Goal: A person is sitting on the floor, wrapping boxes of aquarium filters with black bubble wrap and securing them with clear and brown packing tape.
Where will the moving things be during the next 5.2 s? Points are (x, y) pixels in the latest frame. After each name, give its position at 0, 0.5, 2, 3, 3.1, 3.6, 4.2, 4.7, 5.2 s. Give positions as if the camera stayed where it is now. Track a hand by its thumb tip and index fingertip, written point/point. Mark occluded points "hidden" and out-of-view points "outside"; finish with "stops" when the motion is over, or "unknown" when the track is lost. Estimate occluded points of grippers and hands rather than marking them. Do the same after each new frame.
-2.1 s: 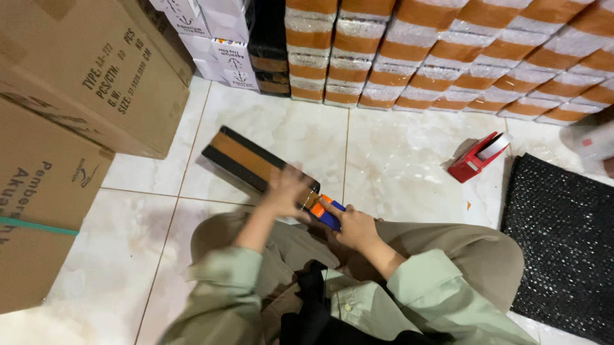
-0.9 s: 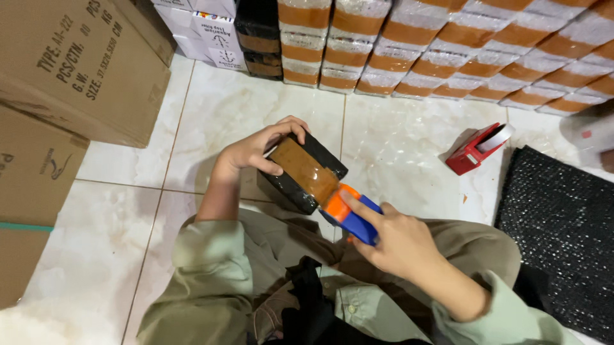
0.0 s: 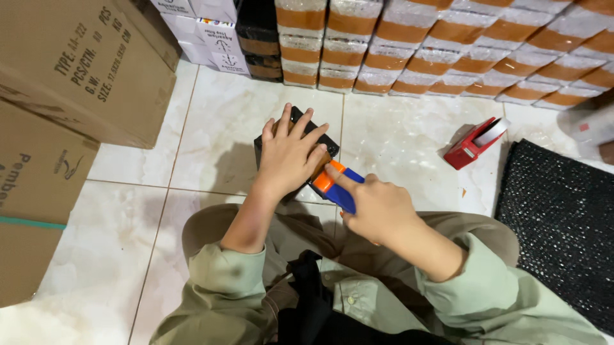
box wrapped in black bubble wrap with brown tape: (296, 153) (296, 162) (295, 198) (241, 57) (236, 47) (232, 54) (228, 47) (218, 45) (218, 29)
blue and orange tape gun: (341, 188) (370, 217) (444, 185) stops
left hand: (324, 152)/(327, 134) (326, 157)/(321, 131) (278, 183)/(278, 149) (197, 148)/(203, 131) (192, 151)/(202, 135) (203, 148)/(213, 134) (204, 147)/(205, 127) (205, 147)/(208, 126) (212, 148)/(217, 126)
right hand: (346, 220)/(333, 177) (355, 231)/(345, 214) (356, 199)/(331, 207) (267, 117)/(285, 80) (251, 108)/(277, 63) (240, 115)/(267, 73) (232, 84)/(260, 68) (224, 88)/(255, 75) (219, 111)/(216, 89)

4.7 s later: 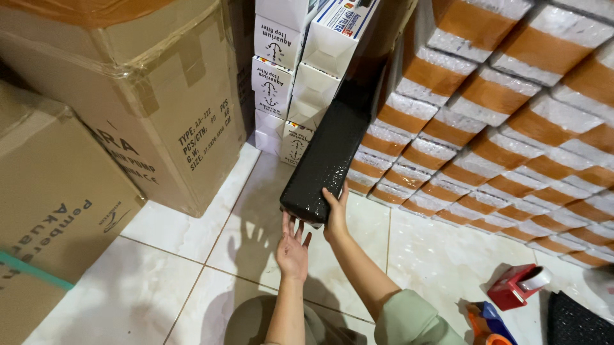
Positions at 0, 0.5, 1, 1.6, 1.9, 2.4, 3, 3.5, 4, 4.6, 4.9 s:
box wrapped in black bubble wrap with brown tape: (328, 153) (333, 142) (350, 109) (349, 107) (355, 100) (354, 98) (344, 114) stops
blue and orange tape gun: (489, 325) (489, 325) (489, 325) (489, 325) (489, 325) (489, 325) (489, 325) (486, 339) outside outside outside
black bubble wrap sheet: (579, 321) (579, 321) (579, 321) (579, 321) (579, 321) (579, 321) (579, 321) (579, 321) (579, 321) outside outside
left hand: (284, 237)/(284, 215) (290, 240)/(292, 217) (286, 239)/(288, 219) (291, 239)/(293, 218) (292, 238)/(295, 218) (293, 239)/(296, 218) (293, 237)/(295, 218) (296, 244)/(299, 225) (339, 277)/(336, 255) (349, 290)/(347, 270) (350, 295)/(347, 274)
right hand: (324, 190)/(346, 182) (305, 206)/(311, 187) (333, 153)/(335, 137) (321, 172)/(327, 149) (337, 155)/(333, 143) (331, 155)/(334, 142) (337, 163)/(330, 148) (471, 331)/(473, 325) outside outside outside

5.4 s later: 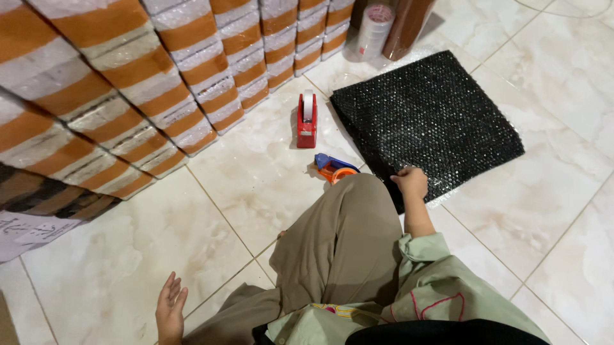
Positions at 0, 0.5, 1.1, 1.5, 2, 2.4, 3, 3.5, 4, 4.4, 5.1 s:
black bubble wrap sheet: (427, 127) (423, 144) (239, 209) (211, 223) (204, 230) (206, 231) (201, 232) (214, 257) stops
white aquarium filter box: outside outside outside outside outside outside outside outside outside outside (21, 326)
left hand: (185, 295)/(174, 279) (198, 293)/(185, 274) (194, 272)/(162, 255) (191, 289)/(175, 273) (185, 297)/(167, 281) (184, 299)/(164, 286) (187, 288)/(172, 281) (65, 310)/(41, 307) (55, 310)/(42, 309) (64, 303)/(52, 297) outside/(14, 321)
right hand: (392, 184)/(398, 181) (370, 159)/(382, 136) (228, 259)/(221, 233) (267, 255)/(264, 233) (270, 242)/(277, 219) (275, 237)/(280, 215) (276, 234)/(285, 219) (73, 244)/(29, 231) outside outside (137, 325)/(44, 283)

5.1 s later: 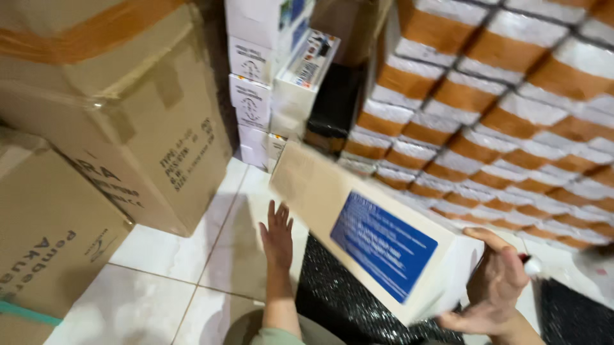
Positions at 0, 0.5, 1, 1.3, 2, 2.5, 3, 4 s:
black bubble wrap sheet: (350, 297) (350, 297) (350, 297) (350, 297) (350, 297) (350, 297) (350, 297) (420, 301)
white aquarium filter box: (374, 235) (399, 273) (398, 268) (395, 268) (396, 266) (400, 266) (403, 266) (395, 261)
left hand: (260, 224)/(273, 205) (333, 253)/(332, 248) (340, 253)/(345, 243) (342, 260)/(341, 252) (352, 254)/(346, 256) (359, 255)/(352, 256) (367, 253)/(358, 254) (368, 324)/(373, 313)
right hand: (418, 307)/(485, 245) (455, 320)/(465, 270) (450, 303)/(449, 267) (449, 283)/(441, 282) (448, 286)/(436, 287) (454, 286)/(440, 285) (458, 279)/(443, 284) (396, 327)/(392, 310)

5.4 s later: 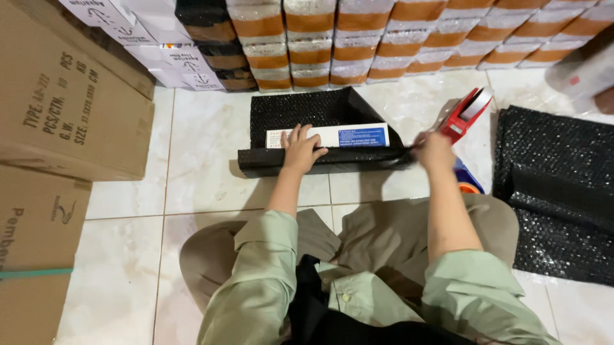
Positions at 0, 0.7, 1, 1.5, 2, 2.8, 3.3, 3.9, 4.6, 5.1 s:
black bubble wrap sheet: (324, 158) (332, 157) (331, 159) (330, 166) (328, 162) (336, 184) (327, 184) (329, 187) stops
white aquarium filter box: (328, 138) (330, 141) (330, 144) (329, 176) (331, 175) (335, 178) (327, 183) (329, 182) (332, 181) (334, 180)
left hand: (330, 155)/(318, 152) (334, 162)/(325, 135) (332, 162)/(325, 138) (333, 158)/(326, 174) (340, 150)/(341, 118) (330, 177)/(335, 173) (250, 188)/(265, 191) (341, 200)/(337, 184) (338, 194)/(337, 175) (333, 182)/(332, 183)
right hand: (414, 160)/(416, 151) (330, 162)/(337, 133) (328, 172)/(337, 137) (332, 201)/(345, 172) (333, 198)/(343, 171) (332, 196)/(336, 156) (333, 195)/(348, 176) (334, 193)/(345, 179) (360, 192)/(358, 191) (336, 210)/(327, 200)

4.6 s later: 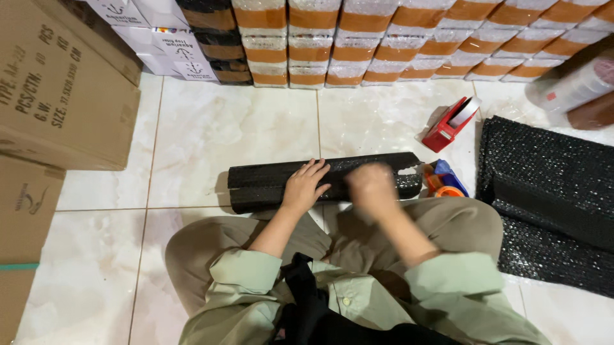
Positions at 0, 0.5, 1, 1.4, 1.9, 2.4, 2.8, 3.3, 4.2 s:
left hand: (331, 191)/(330, 172) (326, 179)/(325, 180) (324, 204)/(326, 185) (326, 195)/(328, 182) (326, 187)/(325, 186) (318, 195)/(325, 187) (315, 196)/(323, 193) stops
right hand: (353, 190)/(351, 188) (328, 207)/(319, 196) (331, 194)/(327, 194) (345, 187)/(341, 187) (328, 214)/(321, 198) (331, 206)/(324, 201) (441, 112)/(443, 107) (458, 124)/(454, 129) (437, 144)/(431, 145)

